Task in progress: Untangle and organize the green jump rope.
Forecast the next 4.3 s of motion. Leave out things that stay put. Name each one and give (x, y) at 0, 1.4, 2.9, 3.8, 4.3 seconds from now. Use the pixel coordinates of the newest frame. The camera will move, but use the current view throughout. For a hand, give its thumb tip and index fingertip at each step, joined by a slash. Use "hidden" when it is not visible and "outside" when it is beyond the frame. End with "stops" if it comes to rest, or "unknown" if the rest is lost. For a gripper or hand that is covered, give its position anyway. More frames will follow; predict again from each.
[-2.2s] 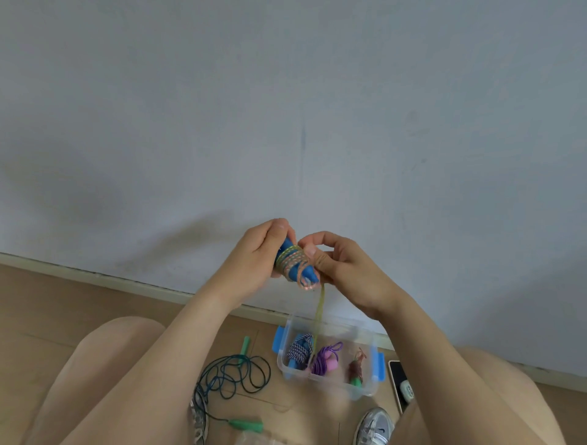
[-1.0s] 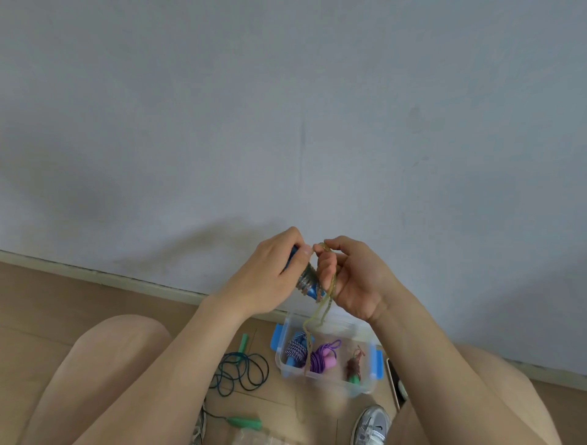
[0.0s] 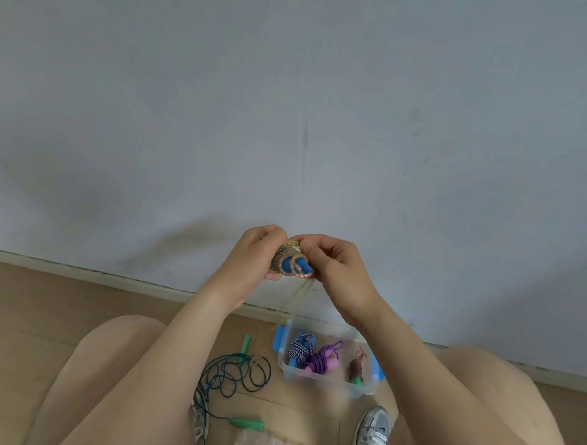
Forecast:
green and tan jump rope with blue handles: (289, 260) (303, 275) (302, 244) (291, 235) (291, 258)
left hand: (285, 239)/(279, 253) (298, 241)/(306, 251) (287, 223)/(297, 230) (271, 220)/(281, 225) (286, 236)/(282, 242)
right hand: (306, 242)/(290, 246) (314, 246)/(315, 264) (322, 237)/(324, 270) (315, 247)/(304, 256) (300, 258)/(308, 274)

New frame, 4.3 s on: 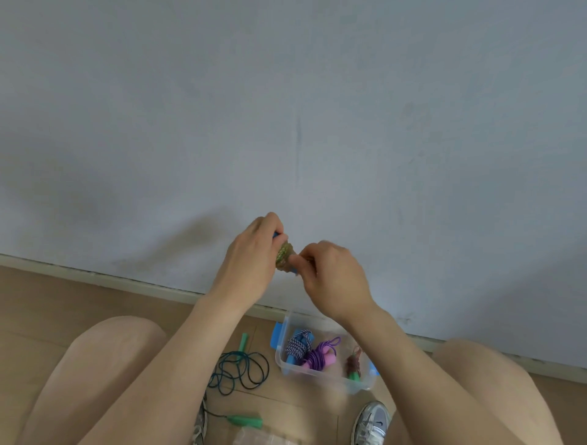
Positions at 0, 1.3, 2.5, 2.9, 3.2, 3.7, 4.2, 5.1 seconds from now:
green and tan jump rope with blue handles: (285, 256) (287, 261) (282, 231) (300, 239) (290, 246) (300, 242) (296, 240) (301, 245)
left hand: (280, 233)/(276, 239) (313, 279)/(296, 262) (302, 231)/(297, 226) (288, 215)/(303, 224) (279, 216)/(287, 221) (286, 218)/(295, 220) (276, 217)/(282, 221) (296, 220)/(289, 219)
right hand: (295, 255)/(303, 272) (296, 253)/(309, 260) (308, 219)/(292, 230) (313, 211)/(295, 195) (297, 224)/(282, 211) (304, 225)/(294, 215) (301, 223)/(289, 204) (310, 221)/(307, 215)

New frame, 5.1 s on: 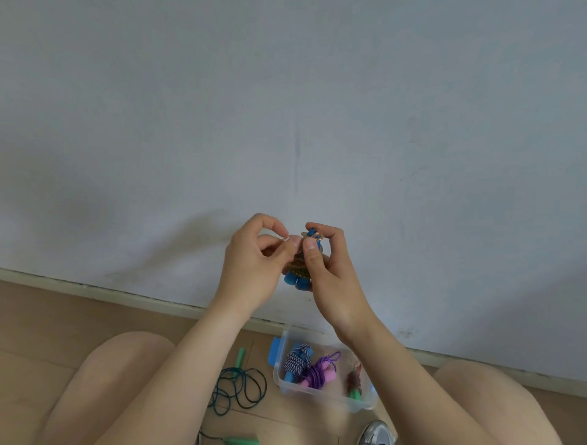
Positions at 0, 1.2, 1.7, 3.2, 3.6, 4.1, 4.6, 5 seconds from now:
green and tan jump rope with blue handles: (300, 262) (277, 272) (276, 286) (279, 265) (279, 270) (268, 276) (270, 283) (276, 288)
left hand: (295, 236)/(287, 235) (262, 223)/(265, 221) (299, 245)/(306, 260) (289, 233)/(301, 244) (294, 236)/(304, 251) (292, 246)/(297, 266) (292, 255)/(298, 274) (298, 252)/(312, 259)
right hand: (309, 238)/(306, 231) (289, 256)/(282, 242) (285, 287)/(295, 239) (312, 256)/(307, 242) (316, 240)/(307, 245) (307, 260)/(299, 238) (311, 267)/(308, 262) (314, 263)/(305, 271)

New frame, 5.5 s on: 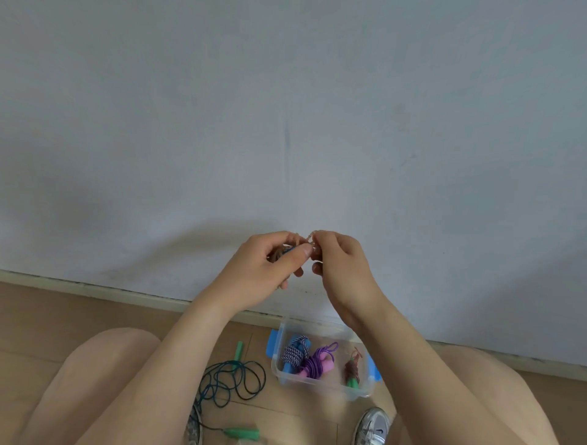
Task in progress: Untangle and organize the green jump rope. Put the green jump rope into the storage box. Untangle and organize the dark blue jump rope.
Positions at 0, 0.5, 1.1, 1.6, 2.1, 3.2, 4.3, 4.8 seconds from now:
green and tan jump rope with blue handles: (282, 254) (272, 272) (278, 294) (292, 294) (305, 301) (341, 356) stops
dark blue jump rope with green handles: (227, 383) (227, 383) (227, 383) (227, 383) (227, 383) (227, 383) (206, 325) (175, 331)
left hand: (306, 247)/(311, 254) (301, 228)/(298, 259) (306, 278)/(308, 284) (316, 266)/(311, 262) (317, 276)/(315, 262) (260, 327)/(264, 329) (214, 325)/(218, 326) (230, 327)/(229, 315)
right hand: (319, 240)/(313, 263) (308, 225)/(297, 251) (310, 234)/(310, 241) (305, 237)/(304, 243) (316, 276)/(302, 291) (296, 361)/(291, 363) (230, 339)/(231, 335) (233, 281)/(222, 280)

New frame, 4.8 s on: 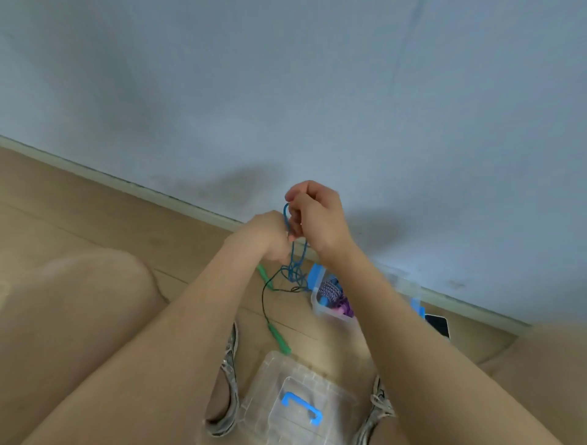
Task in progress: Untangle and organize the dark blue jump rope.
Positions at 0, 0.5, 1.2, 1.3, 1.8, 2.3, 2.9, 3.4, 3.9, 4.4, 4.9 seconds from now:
dark blue jump rope with green handles: (292, 268) (352, 233) (370, 191) (364, 197) (351, 190) (338, 171) (367, 148) (342, 186) (356, 203) (354, 206) (363, 175)
left hand: (286, 256)/(286, 244) (351, 196)/(349, 207) (394, 143)/(387, 158) (389, 144)/(384, 155) (344, 142)/(353, 159) (302, 123)/(320, 147) (298, 149)/(316, 144) (274, 148)/(287, 146) (320, 143)/(330, 160) (344, 182)/(359, 179) (325, 150)/(337, 119)
right hand: (299, 208)/(289, 205) (461, 136)/(445, 90) (418, 120)/(396, 157) (396, 146)/(398, 164) (449, 113)/(440, 121) (377, 198)/(392, 181) (461, 138)/(444, 137) (493, 120)/(493, 117) (413, 168)/(446, 196) (388, 164)/(383, 185) (433, 151)/(417, 159)

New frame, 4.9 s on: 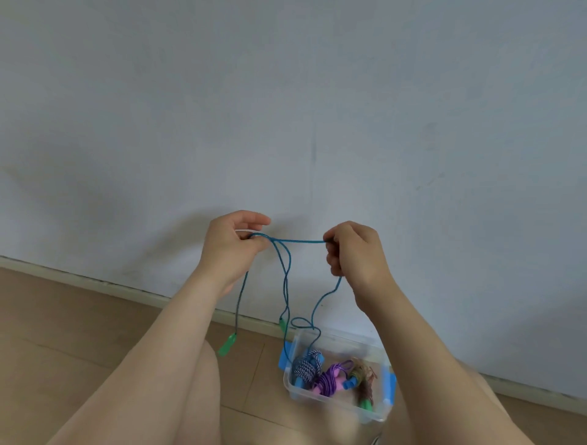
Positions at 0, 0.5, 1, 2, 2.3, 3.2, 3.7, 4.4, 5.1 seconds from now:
dark blue jump rope with green handles: (285, 264) (294, 279) (301, 274) (284, 297) (283, 321) (342, 292) (317, 304) (298, 294) (285, 301)
left hand: (265, 244)/(269, 222) (290, 242)/(292, 228) (278, 237)/(288, 251) (282, 269)/(296, 287) (279, 281)/(289, 277) (282, 272)/(276, 279) (281, 234)/(297, 252) (274, 237)/(296, 239) (265, 264)/(262, 276)
right hand: (337, 240)/(326, 247) (303, 257)/(294, 240) (320, 231)/(307, 245) (330, 249)/(316, 237) (297, 269)/(284, 261) (337, 224)/(324, 240) (350, 221)/(351, 250) (365, 259)/(357, 255) (377, 246)/(382, 250)

